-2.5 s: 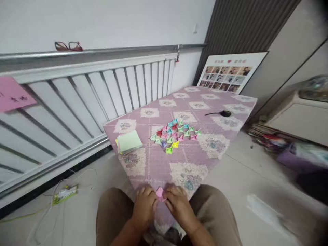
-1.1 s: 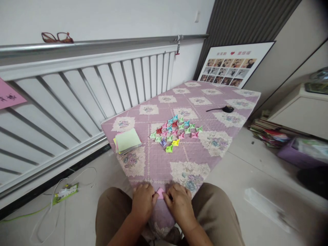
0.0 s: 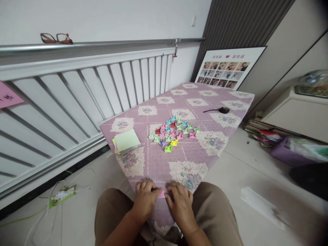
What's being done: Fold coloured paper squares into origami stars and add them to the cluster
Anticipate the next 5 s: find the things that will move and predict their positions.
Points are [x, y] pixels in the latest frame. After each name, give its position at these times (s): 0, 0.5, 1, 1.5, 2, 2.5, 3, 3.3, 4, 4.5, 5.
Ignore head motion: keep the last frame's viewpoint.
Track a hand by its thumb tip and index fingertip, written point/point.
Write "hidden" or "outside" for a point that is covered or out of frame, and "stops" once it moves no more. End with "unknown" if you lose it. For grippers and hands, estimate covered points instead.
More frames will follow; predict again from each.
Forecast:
pink origami paper star: [161, 193] [160, 193] [160, 192] [159, 193] [159, 193] [160, 194] [161, 194] [161, 193] [162, 196] [162, 198] [162, 209]
left hand: [158, 192]/[162, 189] [155, 194]/[162, 189] [155, 194]/[161, 189] [152, 194]/[156, 191] [152, 195]/[156, 191] [152, 196]/[157, 192] [154, 196]/[157, 193] [156, 195]/[157, 193] [154, 198]/[157, 198] [158, 199]/[160, 192] [162, 209]/[161, 198]
right hand: [168, 192]/[167, 190] [164, 205]/[161, 195] [165, 205]/[162, 195] [164, 194]/[166, 197] [165, 196]/[165, 192] [166, 197]/[165, 193] [168, 197]/[166, 194] [167, 195]/[165, 191] [166, 198]/[165, 198] [166, 199]/[166, 201] [164, 208]/[165, 207]

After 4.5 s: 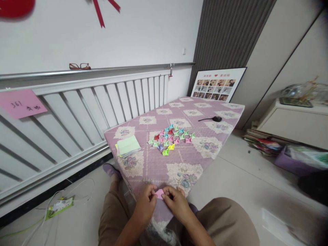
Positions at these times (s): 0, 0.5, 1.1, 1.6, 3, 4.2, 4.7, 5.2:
pink origami paper star: [159, 194] [158, 198] [158, 202] [158, 204] [158, 197] stops
left hand: [155, 196]/[157, 189] [157, 196]/[157, 190] [157, 199]/[159, 196] [157, 205]/[162, 197] [154, 212]/[161, 202] [150, 212]/[159, 200] [150, 202]/[158, 198] [155, 201]/[159, 200]
right hand: [163, 195]/[163, 197] [159, 196]/[160, 198] [158, 199]/[160, 206] [162, 201]/[163, 207] [164, 205]/[159, 198] [166, 202]/[157, 194] [164, 203]/[158, 194] [162, 204]/[158, 196]

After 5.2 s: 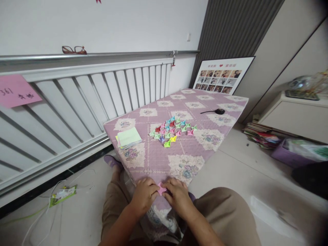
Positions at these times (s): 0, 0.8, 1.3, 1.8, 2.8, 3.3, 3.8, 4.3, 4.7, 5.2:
left hand: [157, 191]/[161, 190] [157, 189]/[159, 191] [157, 185]/[156, 189] [158, 183]/[156, 187] [156, 183]/[154, 184] [157, 186]/[158, 189] [156, 190]/[158, 188] [156, 183]/[157, 185] [156, 188]/[156, 192] [155, 186]/[157, 187]
right hand: [164, 193]/[160, 186] [163, 190]/[163, 191] [163, 186]/[164, 189] [163, 184]/[166, 188] [162, 183]/[165, 186] [163, 183]/[163, 186] [163, 192]/[161, 187] [162, 185]/[162, 186] [164, 189]/[164, 192] [164, 186]/[162, 187]

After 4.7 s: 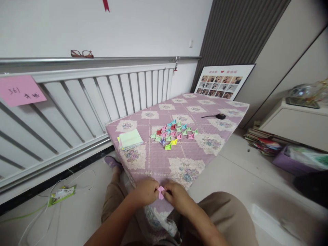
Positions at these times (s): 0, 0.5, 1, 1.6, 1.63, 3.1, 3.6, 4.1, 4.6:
pink origami paper star: [161, 192] [161, 191] [160, 194] [161, 193] [162, 194] [161, 191] [162, 185] [163, 186] [162, 188]
left hand: [156, 190]/[156, 194] [156, 188]/[157, 190] [157, 189]/[156, 194] [158, 200]/[162, 193] [158, 201]/[162, 193] [157, 189]/[159, 192] [154, 185]/[154, 188] [155, 187]/[158, 189] [154, 193]/[159, 187]
right hand: [164, 191]/[164, 195] [164, 189]/[162, 189] [164, 190]/[165, 194] [166, 200]/[161, 194] [166, 201]/[161, 194] [164, 190]/[164, 194] [169, 183]/[168, 187] [170, 185]/[169, 186] [169, 187]/[165, 182]

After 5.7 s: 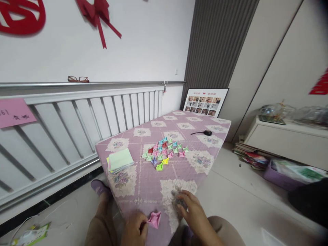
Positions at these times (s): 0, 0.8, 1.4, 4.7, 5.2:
pink origami paper star: [154, 219] [185, 167] [181, 158] [177, 156] [177, 156]
left hand: [144, 222]/[148, 224] [178, 172]/[179, 172] [176, 162]/[176, 162] unknown
right hand: [178, 206]/[174, 198] [197, 187]/[193, 189] [195, 182]/[191, 185] unknown

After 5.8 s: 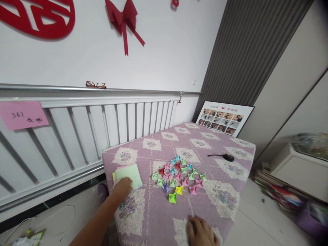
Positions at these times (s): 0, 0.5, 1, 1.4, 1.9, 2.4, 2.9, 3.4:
light green paper square: [128, 177] [128, 176] [126, 173] [150, 213] [158, 242] outside [162, 245] [162, 244]
left hand: [131, 187]/[132, 186] [129, 179]/[128, 182] [126, 176]/[125, 181] [148, 226]/[151, 231] outside outside outside/[144, 224] outside
right hand: [190, 223]/[189, 219] [191, 224]/[189, 219] [191, 223]/[190, 219] [190, 224]/[189, 219] outside outside outside outside/[175, 245]

